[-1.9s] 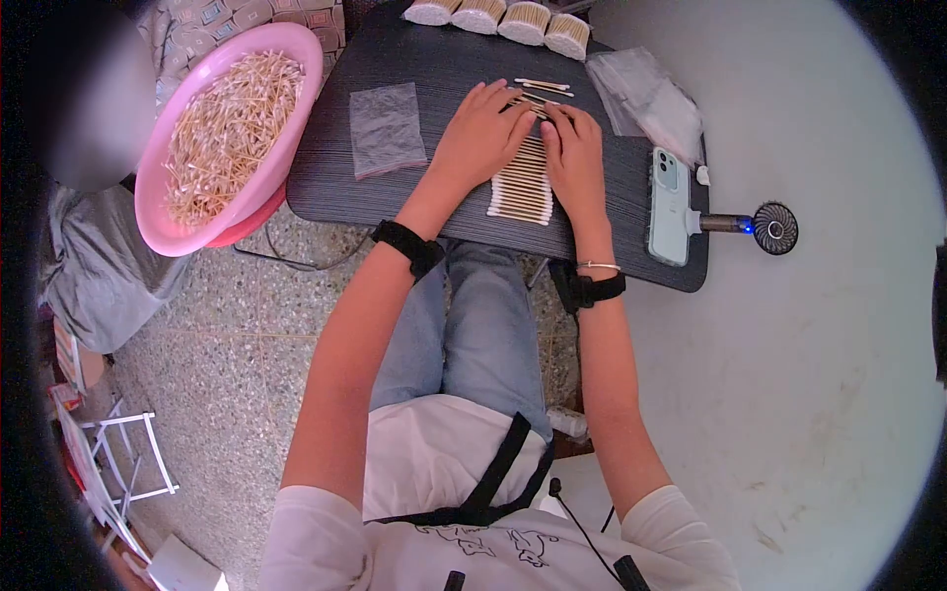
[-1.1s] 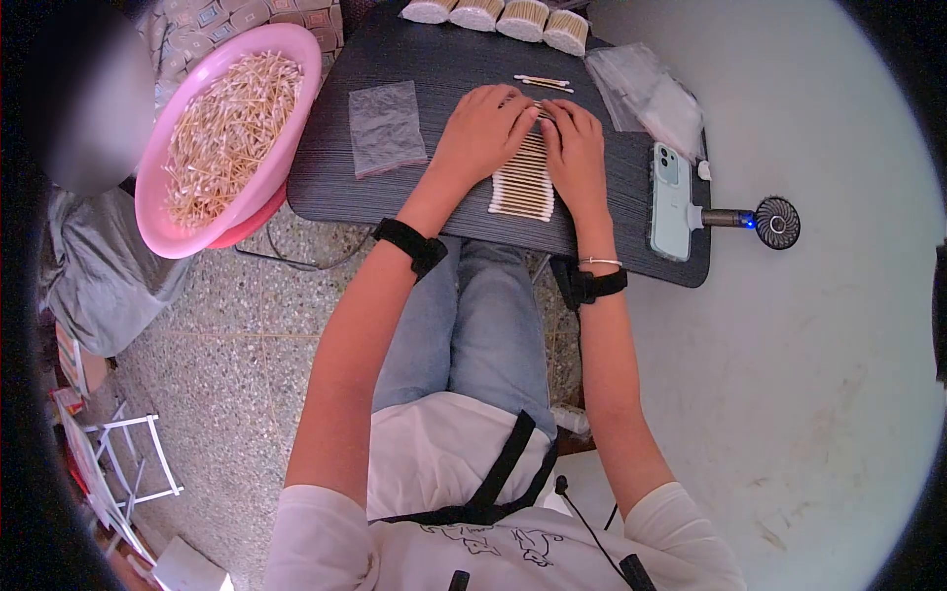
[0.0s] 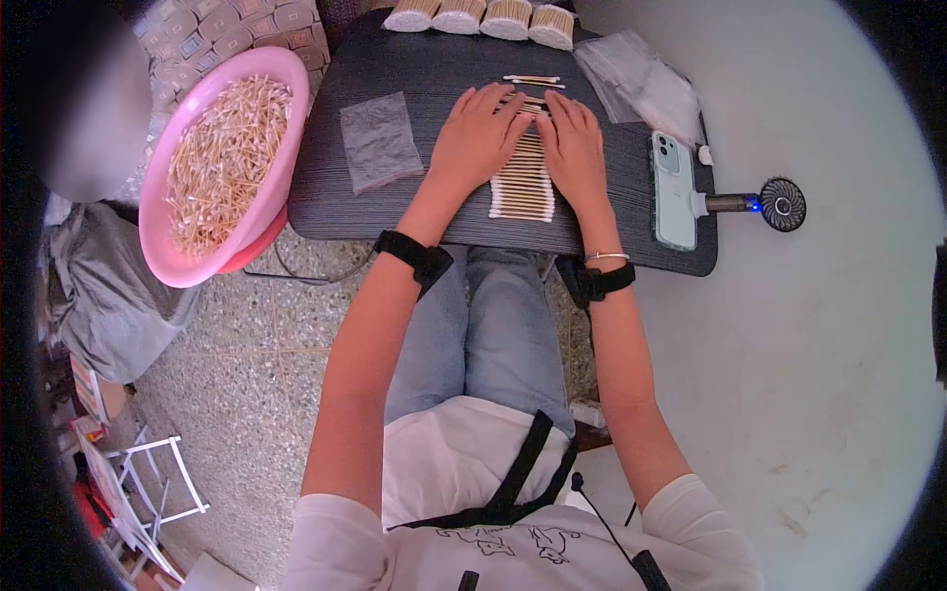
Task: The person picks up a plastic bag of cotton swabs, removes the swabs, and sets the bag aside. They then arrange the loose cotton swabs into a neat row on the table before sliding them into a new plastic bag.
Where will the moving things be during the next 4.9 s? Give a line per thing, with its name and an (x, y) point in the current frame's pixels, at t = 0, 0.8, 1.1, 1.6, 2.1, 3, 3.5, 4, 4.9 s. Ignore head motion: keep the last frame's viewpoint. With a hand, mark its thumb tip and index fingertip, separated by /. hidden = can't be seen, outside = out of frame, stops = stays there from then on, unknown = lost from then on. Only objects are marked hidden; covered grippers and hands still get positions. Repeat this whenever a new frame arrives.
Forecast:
left hand: (524, 118)/(520, 95) (526, 117)/(518, 92) (527, 117)/(520, 93) (521, 113)/(514, 92) (521, 112)/(512, 90) (511, 106)/(504, 98) (511, 103)/(508, 82) (507, 104)/(511, 96) (494, 77)/(507, 62)

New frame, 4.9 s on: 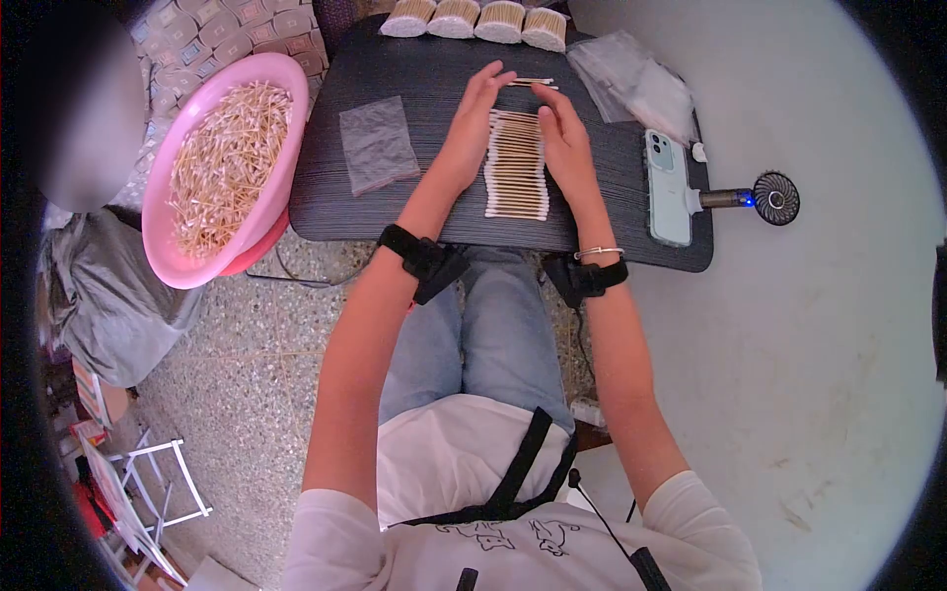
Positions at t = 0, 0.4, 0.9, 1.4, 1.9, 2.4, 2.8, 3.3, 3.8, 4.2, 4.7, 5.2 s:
left hand: (487, 80)/(501, 65) (510, 118)/(514, 85) (522, 158)/(524, 117) (513, 136)/(498, 100) (486, 76)/(482, 66) (488, 69)/(497, 54) (507, 161)/(511, 124) (510, 167)/(510, 126) (501, 209)/(511, 167) (499, 210)/(510, 170) (495, 207)/(511, 180) (497, 212)/(510, 184)
right hand: (542, 106)/(535, 87) (567, 131)/(559, 107) (531, 113)/(538, 78) (521, 113)/(521, 98) (529, 94)/(537, 74) (527, 89)/(531, 72) (534, 174)/(542, 132) (527, 174)/(539, 134) (518, 212)/(528, 160) (520, 217)/(527, 170) (528, 213)/(522, 182) (532, 216)/(524, 190)

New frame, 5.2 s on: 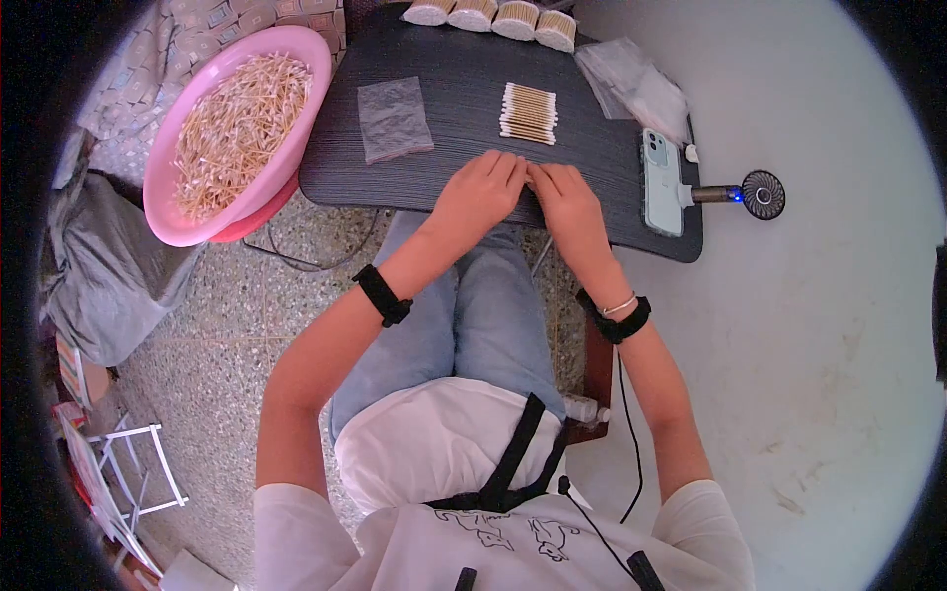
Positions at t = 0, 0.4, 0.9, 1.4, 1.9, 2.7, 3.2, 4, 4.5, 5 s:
small clear zip bag: (394, 120) (394, 120) (394, 120) (394, 120) (394, 120) (394, 120) (394, 120) (394, 120) (407, 124) (441, 160)
bunch of wooden cotton swabs: (527, 177) (528, 179) (529, 211) (523, 254) (529, 242) (542, 255) (526, 257) (524, 253) (513, 244) (512, 241)
left hand: (505, 189)/(519, 163) (505, 189)/(510, 172) (500, 220)/(505, 209) (502, 262)/(514, 238) (511, 234)/(506, 232) (530, 237)/(520, 244) (517, 237)/(504, 245) (383, 166)/(374, 148) (402, 167)/(395, 160) (440, 195)/(438, 185)
right hand: (538, 195)/(533, 169) (538, 190)/(539, 179) (533, 220)/(539, 212) (528, 252)/(523, 275) (533, 253)/(534, 240) (576, 220)/(546, 202) (522, 269)/(531, 251) (531, 268)/(540, 266) (521, 262)/(530, 260) (521, 257)/(528, 259)

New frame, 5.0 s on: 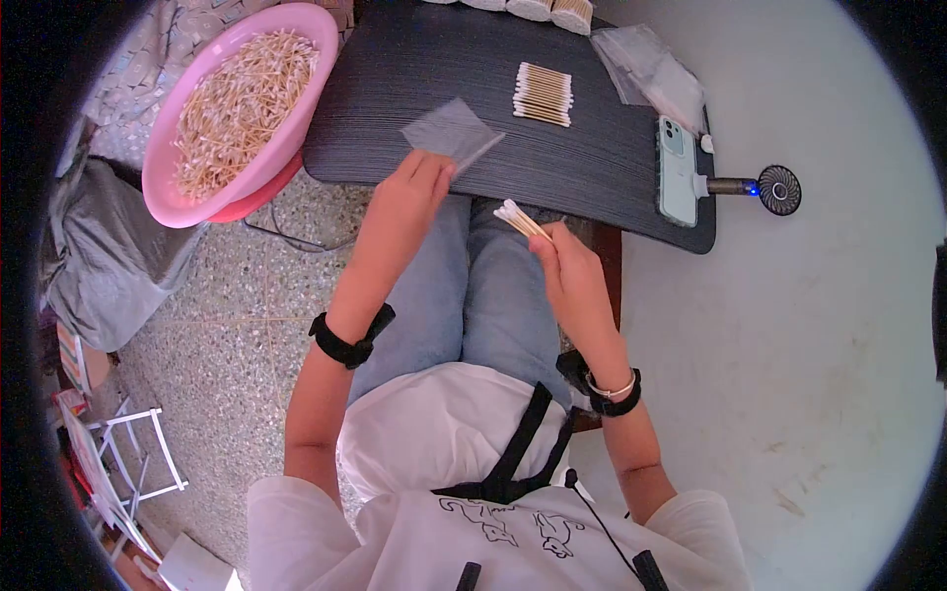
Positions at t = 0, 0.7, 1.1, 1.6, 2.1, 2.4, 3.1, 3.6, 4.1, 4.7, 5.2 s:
small clear zip bag: (451, 137) (512, 157) (508, 137) (531, 127) (517, 154) (465, 149) (510, 160) (493, 175) (499, 188) (516, 218) (513, 217)
bunch of wooden cotton swabs: (524, 223) (524, 211) (544, 205) (543, 203) (523, 219) (501, 207) (507, 195) (511, 211) (523, 221) (538, 249) (510, 246)
left hand: (450, 173)/(448, 163) (490, 208)/(488, 195) (502, 214)/(503, 195) (517, 208)/(499, 165) (525, 214)/(519, 171) (500, 197)/(487, 158) (529, 214)/(522, 177) (513, 220)/(503, 171) (484, 213)/(472, 173) (492, 226)/(501, 196) (498, 228)/(502, 220)
right hand: (534, 240)/(540, 242) (532, 229)/(537, 230) (547, 222)/(548, 226) (555, 216)/(532, 243) (538, 228)/(514, 255) (528, 230)/(529, 210) (539, 230)/(542, 213) (549, 232)/(545, 210) (563, 233)/(554, 214) (560, 246)/(580, 242) (577, 221)/(562, 217)

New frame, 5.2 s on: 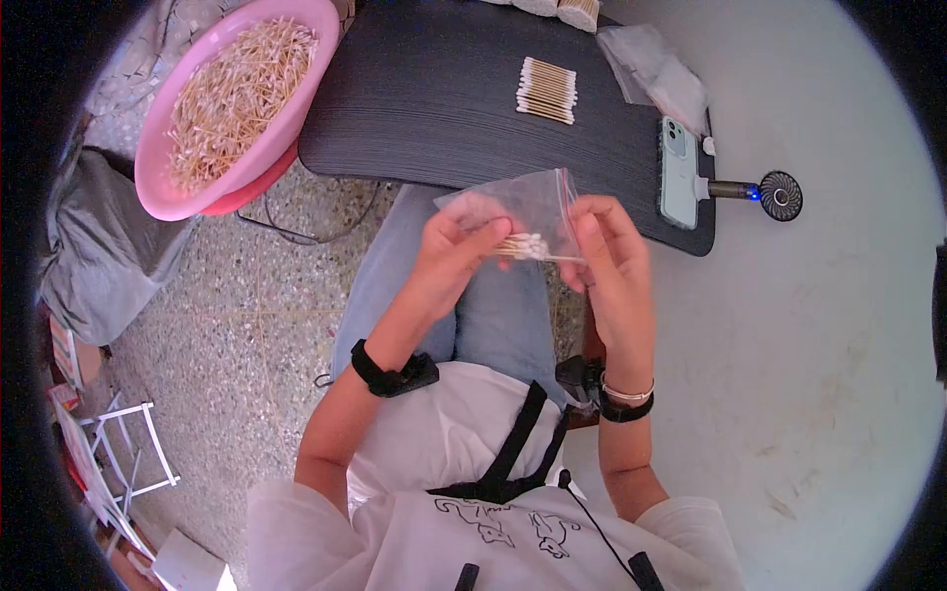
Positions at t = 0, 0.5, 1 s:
left hand: (500, 226)/(504, 218) (512, 226)/(509, 215) (497, 207)/(494, 198)
right hand: (583, 222)/(567, 217) (559, 239)/(551, 229) (584, 215)/(580, 219)

